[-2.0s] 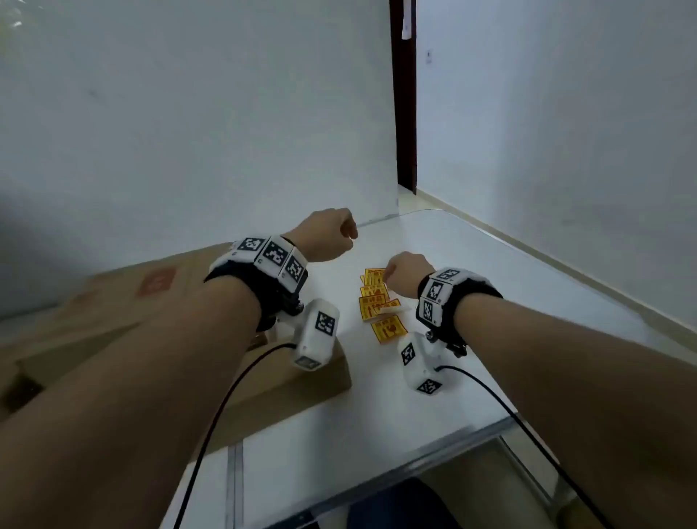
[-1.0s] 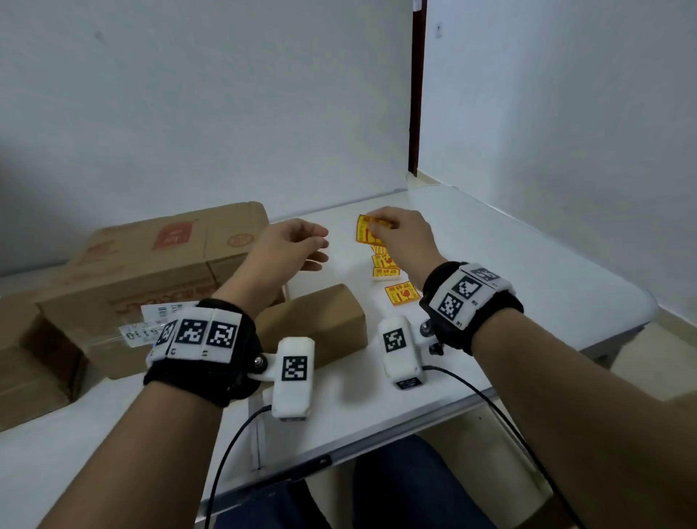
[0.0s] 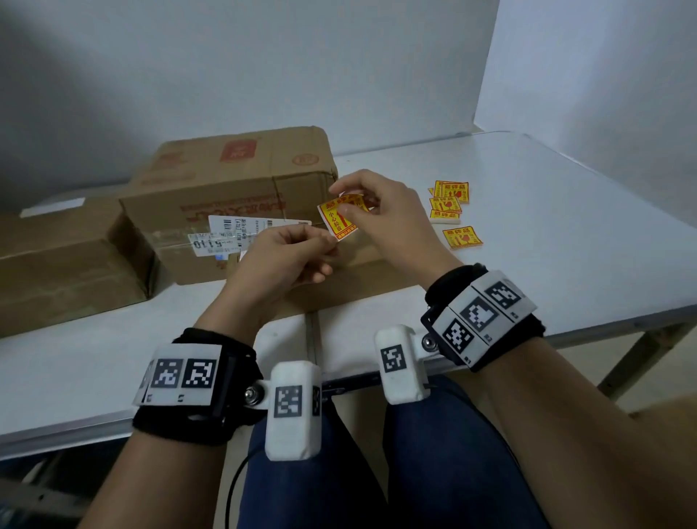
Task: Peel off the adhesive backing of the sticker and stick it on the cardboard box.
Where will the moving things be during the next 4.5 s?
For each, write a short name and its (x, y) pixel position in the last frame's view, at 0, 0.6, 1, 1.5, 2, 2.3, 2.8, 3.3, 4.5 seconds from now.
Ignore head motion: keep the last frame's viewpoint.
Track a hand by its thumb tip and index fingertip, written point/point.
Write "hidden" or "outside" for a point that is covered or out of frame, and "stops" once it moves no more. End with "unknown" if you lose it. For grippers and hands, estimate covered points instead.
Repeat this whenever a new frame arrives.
yellow fragile sticker: (342, 216) (340, 214) (328, 220) (325, 218) (329, 227) (328, 229) (326, 228) stops
left hand: (332, 238)/(337, 242) (330, 232)/(335, 243) (325, 229)/(334, 238) (328, 226)/(336, 234) (329, 229)/(336, 242) (327, 233)/(336, 240) (329, 231)/(335, 241) (331, 224)/(335, 239) (331, 218)/(333, 235)
right hand: (341, 206)/(332, 191) (345, 210)/(332, 212) (338, 222)/(328, 222) (334, 224)/(328, 224) (336, 226)/(330, 230) (331, 226)/(331, 234) (337, 228)/(331, 232) (336, 226)/(330, 233) (330, 218)/(332, 230)

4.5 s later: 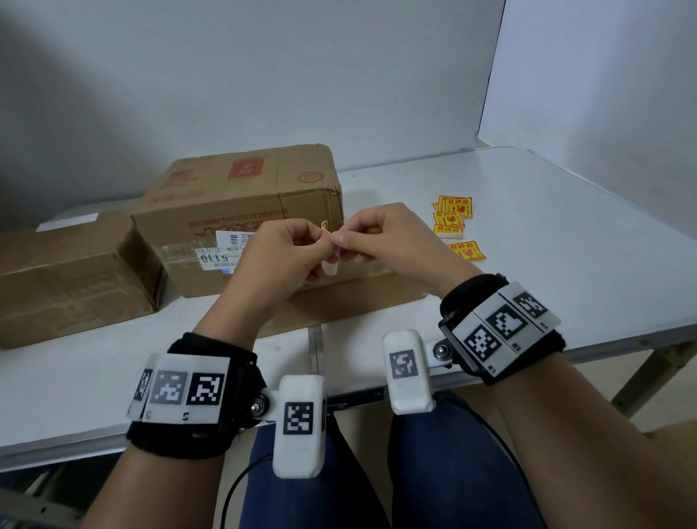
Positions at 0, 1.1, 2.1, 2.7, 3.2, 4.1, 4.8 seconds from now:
yellow fragile sticker: (329, 240) (339, 238) (342, 227) (355, 217) (351, 216) (350, 228) (344, 195)
white sticker backing paper: hidden hidden hidden hidden hidden (337, 228) (335, 195)
left hand: (335, 235)/(337, 251) (335, 246)/(329, 252) (347, 236)/(331, 222) (354, 216)/(353, 234) (351, 230)/(351, 234) (334, 237)/(327, 240) (340, 203)/(340, 221)
right hand: (334, 235)/(336, 246) (347, 237)/(342, 247) (341, 227)/(346, 231) (349, 221)/(356, 223) (347, 218)/(353, 223) (349, 228)/(351, 229) (341, 192)/(349, 219)

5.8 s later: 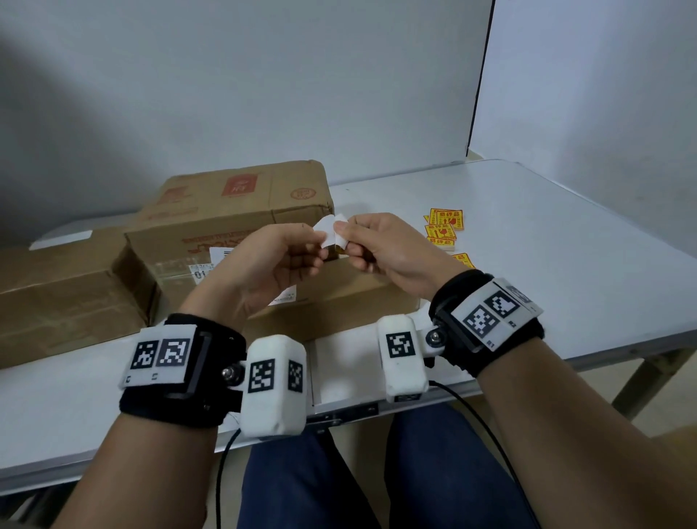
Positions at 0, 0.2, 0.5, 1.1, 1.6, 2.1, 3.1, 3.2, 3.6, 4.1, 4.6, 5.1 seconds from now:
yellow fragile sticker: (334, 232) (336, 230) (334, 230) (330, 234) (311, 235) (304, 228) (301, 230) (306, 228) (314, 227) (324, 263) (317, 273) (317, 277)
white sticker backing paper: (326, 229) (326, 225) (319, 228) (304, 234) (272, 238) (224, 251) hidden hidden hidden hidden hidden hidden
left hand: (325, 235)/(324, 243) (340, 227)/(326, 242) (322, 227)/(317, 222) (301, 233)/(292, 234) (267, 236)/(258, 239) (214, 248)/(212, 255) (296, 235)/(305, 205) (297, 231)/(307, 211) (296, 231)/(299, 226) (302, 268)/(310, 263) (298, 286)/(306, 278) (297, 284)/(310, 276)
right hand: (336, 224)/(349, 244) (339, 223)/(350, 240) (334, 222)/(348, 239) (337, 229)/(352, 243) (319, 232)/(334, 247) (310, 221)/(310, 234) (304, 231)/(305, 225) (308, 233)/(310, 227) (324, 197)/(323, 232) (315, 255)/(322, 236) (316, 261)/(314, 247) (317, 269)/(316, 258)

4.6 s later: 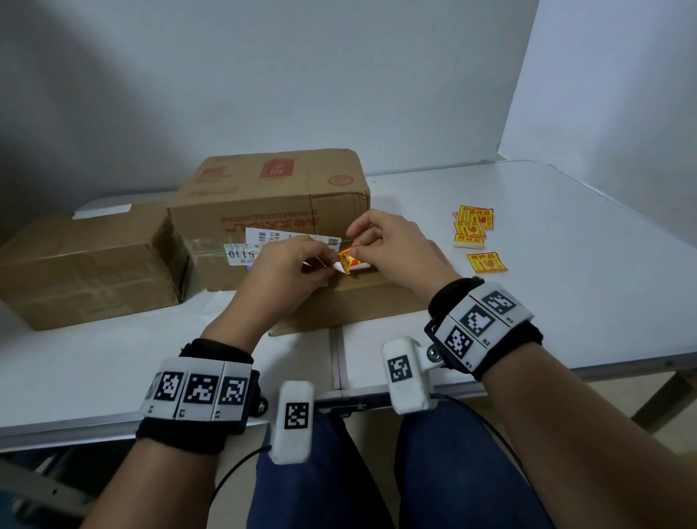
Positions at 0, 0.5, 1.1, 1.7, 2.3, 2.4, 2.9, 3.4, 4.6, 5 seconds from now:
yellow fragile sticker: (350, 260) (349, 264) (351, 267) (354, 268) (355, 269) (355, 267) (360, 275) (355, 273) (355, 263) (355, 263)
left hand: (330, 272)/(339, 264) (329, 269)/(341, 262) (320, 274)/(344, 270) (321, 280)/(352, 279) (326, 281)/(355, 279) (327, 278)/(357, 278) (328, 282)/(356, 279) (330, 287)/(353, 281) (342, 287)/(341, 258) (342, 283)/(333, 249)
right hand: (350, 248)/(348, 234) (349, 256)/(349, 246) (351, 258)/(349, 248) (354, 254)/(352, 246) (381, 243)/(361, 245) (378, 248)/(355, 252) (375, 259)/(344, 262) (367, 265)/(335, 256) (390, 283)/(362, 280) (349, 281)/(341, 259)

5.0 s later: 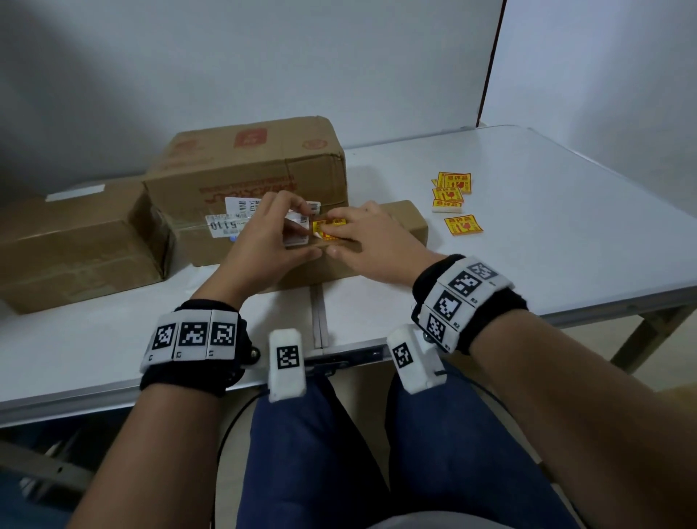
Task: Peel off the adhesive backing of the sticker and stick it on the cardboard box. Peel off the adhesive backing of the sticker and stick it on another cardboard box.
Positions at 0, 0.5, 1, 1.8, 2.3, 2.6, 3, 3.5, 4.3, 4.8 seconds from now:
yellow fragile sticker: (329, 228) (329, 228) (329, 228) (329, 228) (329, 228) (375, 141) (400, 91) (356, 145) (358, 142) (359, 139)
long narrow cardboard box: (329, 251) (329, 251) (329, 251) (341, 245) (347, 234) (372, 139) (393, 95) (355, 148) (367, 173) (367, 173)
yellow fragile sticker: (463, 225) (463, 225) (463, 225) (463, 225) (463, 225) (463, 225) hidden hidden (459, 227) (399, 143)
left hand: (320, 249)/(308, 215) (319, 251)/(305, 220) (318, 252)/(316, 225) (317, 254)/(318, 235) (314, 203)/(315, 211) (264, 59)/(281, 73) (265, 115)/(272, 121) (259, 103)/(270, 103) (389, 107)/(405, 105) (322, 100)/(336, 90)
right hand: (326, 246)/(318, 226) (331, 252)/(306, 243) (363, 225)/(340, 234) (358, 230)/(361, 244) (373, 252)/(364, 199) (403, 190)/(407, 129) (388, 133)/(436, 125) (363, 164)/(385, 172) (464, 233)/(474, 228) (416, 133)/(410, 130)

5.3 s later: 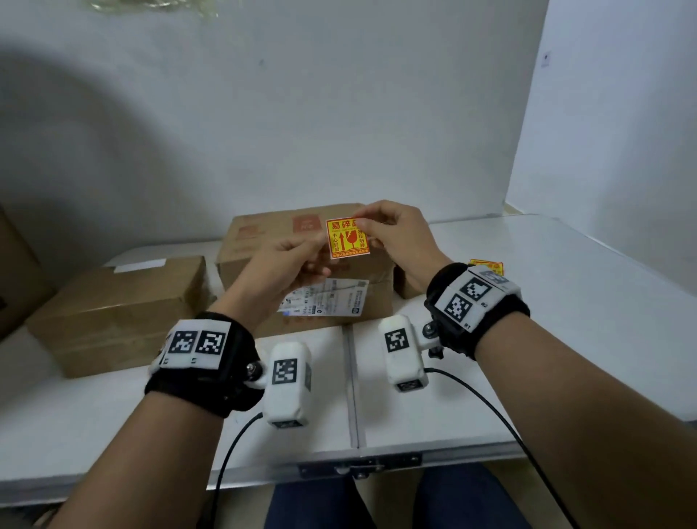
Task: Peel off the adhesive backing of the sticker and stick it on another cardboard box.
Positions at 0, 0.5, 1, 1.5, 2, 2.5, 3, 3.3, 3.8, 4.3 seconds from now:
yellow fragile sticker: (347, 238) (341, 235) (353, 241) (352, 243) (341, 257) (340, 271) (342, 273) (344, 274) (351, 291) (358, 290)
left hand: (326, 240)/(338, 247) (331, 268)/(333, 269) (335, 265)/(341, 265) (338, 266)/(343, 267) (345, 268)/(348, 268) (341, 272)/(346, 275) (340, 271)/(343, 279) (343, 272)/(346, 280) (346, 282)/(350, 287) (356, 272)/(356, 285)
right hand: (359, 220)/(352, 214) (356, 217)/(349, 211) (365, 224)/(358, 218) (361, 233)/(357, 209) (354, 259)/(345, 258) (347, 269)/(341, 272) (347, 268)/(342, 275) (347, 270)/(344, 277) (358, 275)/(353, 279) (357, 274)/(355, 279)

